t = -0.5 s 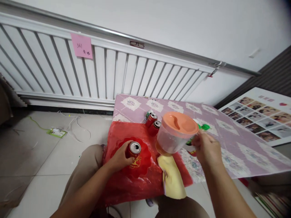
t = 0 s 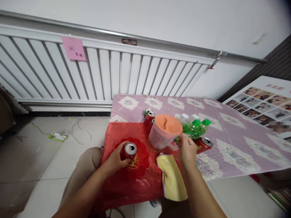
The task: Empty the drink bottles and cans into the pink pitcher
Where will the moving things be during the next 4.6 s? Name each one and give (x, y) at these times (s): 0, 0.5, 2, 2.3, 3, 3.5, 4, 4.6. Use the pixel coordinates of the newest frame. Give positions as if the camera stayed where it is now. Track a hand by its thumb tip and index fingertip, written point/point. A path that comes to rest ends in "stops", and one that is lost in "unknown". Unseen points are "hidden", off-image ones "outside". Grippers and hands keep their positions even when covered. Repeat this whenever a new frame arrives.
red can with gold lettering: (129, 151) (128, 151) (128, 151) (129, 151) (127, 151) (130, 152) (136, 153) (130, 147)
yellow cloth: (172, 177) (172, 177) (141, 149) (141, 165) (139, 167) (143, 166) (145, 179) (171, 191)
left hand: (128, 160)/(130, 143) (128, 159)/(130, 143) (128, 160)/(130, 142) (130, 158)/(130, 142) (130, 158)/(129, 142) (132, 159)/(129, 141) (137, 161)/(130, 140) (132, 152)/(125, 137)
right hand: (182, 133)/(181, 141) (186, 150)/(188, 146) (145, 155)/(135, 143) (148, 175)/(137, 159) (145, 174)/(138, 159) (148, 167)/(145, 152) (146, 166)/(143, 156) (171, 182)/(168, 168)

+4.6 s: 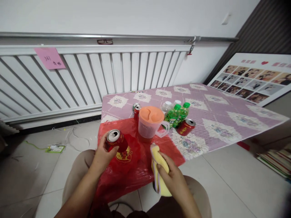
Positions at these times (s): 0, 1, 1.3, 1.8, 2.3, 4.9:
red can with gold lettering: (117, 140) (125, 149) (137, 156) (184, 142) (179, 130) (177, 128)
yellow cloth: (160, 171) (161, 160) stops
left hand: (119, 144)/(112, 132) (125, 155)/(123, 139) (136, 165)/(134, 144) (134, 153)/(132, 144) (135, 148)/(132, 143) (143, 119)/(145, 114)
right hand: (158, 163)/(156, 152) (139, 162)/(139, 149) (136, 168)/(140, 147) (175, 145)/(183, 141) (173, 133)/(179, 130) unknown

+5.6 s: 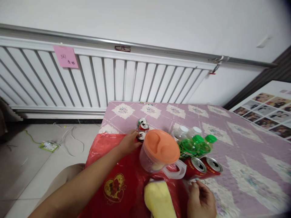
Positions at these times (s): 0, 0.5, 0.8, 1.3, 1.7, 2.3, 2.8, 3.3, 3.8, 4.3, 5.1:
pink pitcher with orange lid: (159, 152) (159, 152) (159, 152) (159, 152) (159, 152) (159, 152) (159, 152) (159, 152) (159, 152) (156, 152) (160, 140)
red can with black rim: (141, 138) (132, 140) (121, 154) (116, 178) (114, 176) (116, 179) (104, 191) (107, 166) (110, 172) stops
left hand: (141, 142)/(141, 139) (128, 144)/(128, 139) (116, 159)/(115, 154) (107, 186)/(109, 179) (107, 186)/(109, 176) (104, 188)/(112, 157) (96, 210)/(114, 174) (110, 175)/(107, 150) (111, 182)/(110, 158) (107, 183)/(111, 158) (108, 183)/(111, 160)
right hand: (193, 183)/(195, 181) (198, 186)/(199, 183) (196, 197)/(197, 193) (112, 194)/(126, 173) (112, 187)/(122, 166) (111, 195)/(123, 169) (106, 212)/(113, 176) (143, 216)/(145, 196) (175, 199)/(178, 188) (181, 164)/(174, 164) (180, 141)/(180, 153)

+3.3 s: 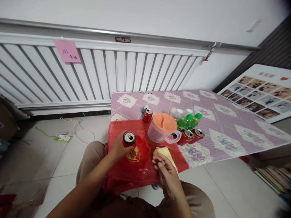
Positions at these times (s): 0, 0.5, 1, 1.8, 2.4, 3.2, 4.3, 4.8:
pink pitcher with orange lid: (162, 128) (162, 128) (162, 129) (166, 120) (170, 137) (156, 145) (153, 143) (150, 142)
left hand: (132, 146)/(127, 131) (133, 151)/(129, 136) stops
right hand: (159, 161)/(158, 154) (177, 151)/(178, 147) (180, 132)/(175, 135) (180, 118)/(180, 126) (186, 130)/(188, 137) (162, 137)/(165, 140) (151, 134)/(161, 139) (147, 132)/(157, 138)

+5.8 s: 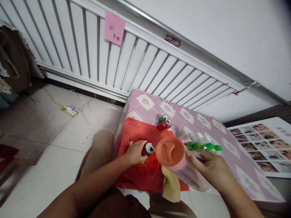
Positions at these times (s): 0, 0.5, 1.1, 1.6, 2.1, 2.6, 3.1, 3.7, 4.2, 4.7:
pink pitcher with orange lid: (180, 162) (182, 162) (184, 164) (185, 164) (185, 164) (185, 164) (184, 164) stops

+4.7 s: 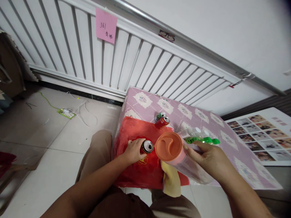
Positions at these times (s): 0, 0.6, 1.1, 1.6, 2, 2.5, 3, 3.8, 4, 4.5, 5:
right hand: (183, 146)/(190, 154) (183, 145)/(189, 153) (183, 146)/(189, 153) (182, 145)/(189, 153) (182, 145)/(190, 153) (182, 145)/(190, 154) (182, 145)/(189, 154) (181, 145)/(190, 154) (182, 145)/(191, 154) (184, 147)/(191, 156) (199, 149)/(199, 156)

